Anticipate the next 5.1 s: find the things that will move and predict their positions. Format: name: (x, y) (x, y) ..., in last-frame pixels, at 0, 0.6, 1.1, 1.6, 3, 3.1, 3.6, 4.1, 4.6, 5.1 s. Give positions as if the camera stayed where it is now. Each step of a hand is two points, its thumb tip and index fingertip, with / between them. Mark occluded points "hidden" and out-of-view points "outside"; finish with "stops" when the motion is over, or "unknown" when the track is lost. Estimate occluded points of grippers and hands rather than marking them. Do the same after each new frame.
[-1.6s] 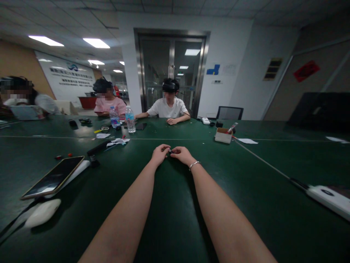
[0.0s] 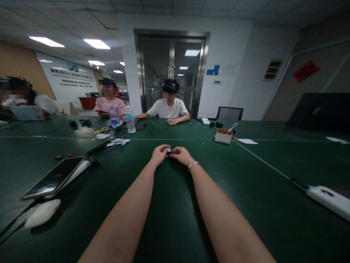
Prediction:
small black box-shaped case: (171, 153) (170, 153) (208, 155) (242, 160) (242, 160) (242, 160) (242, 160) (246, 160) stops
small black box-shaped case: (95, 163) (95, 163) (95, 163) (95, 163) (95, 163) (95, 162) (157, 151) (168, 151) stops
right hand: (170, 156)/(171, 153) (170, 157)/(170, 153) (207, 155)/(210, 153) (231, 145)/(239, 141) (247, 153)/(249, 155) (245, 154)/(247, 156) (241, 155)/(244, 156) unknown

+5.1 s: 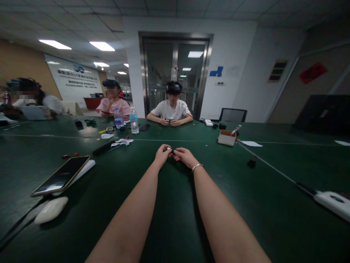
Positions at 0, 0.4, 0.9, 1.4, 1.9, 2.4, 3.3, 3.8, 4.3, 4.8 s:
left hand: (172, 149)/(171, 148) (174, 151)/(173, 150) (174, 150)/(173, 152) (173, 149)/(172, 152) (173, 149)/(172, 153) (172, 146)/(172, 154) (174, 149)/(173, 149) (175, 151)/(174, 151) (174, 149)/(173, 154) (173, 147)/(172, 156)

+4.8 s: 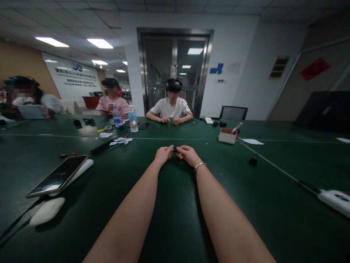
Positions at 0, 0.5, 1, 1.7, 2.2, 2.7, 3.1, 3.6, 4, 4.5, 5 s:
left hand: (173, 145)/(172, 154) (172, 144)/(171, 155) (171, 143)/(170, 153) (171, 144)/(172, 153) (174, 148)/(173, 148) stops

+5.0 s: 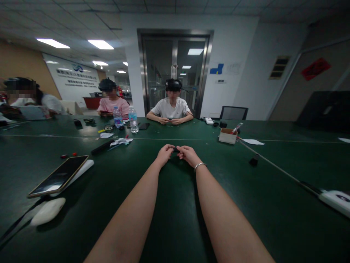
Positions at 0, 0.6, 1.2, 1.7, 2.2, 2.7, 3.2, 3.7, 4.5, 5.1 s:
right hand: (176, 147)/(179, 151) (176, 147)/(179, 151) (177, 146)/(180, 150) (176, 147)/(178, 150) (177, 145)/(180, 151) (176, 147)/(176, 145) (176, 147)/(179, 141) (178, 145)/(178, 145) (180, 142)/(180, 142) (179, 143)/(180, 142)

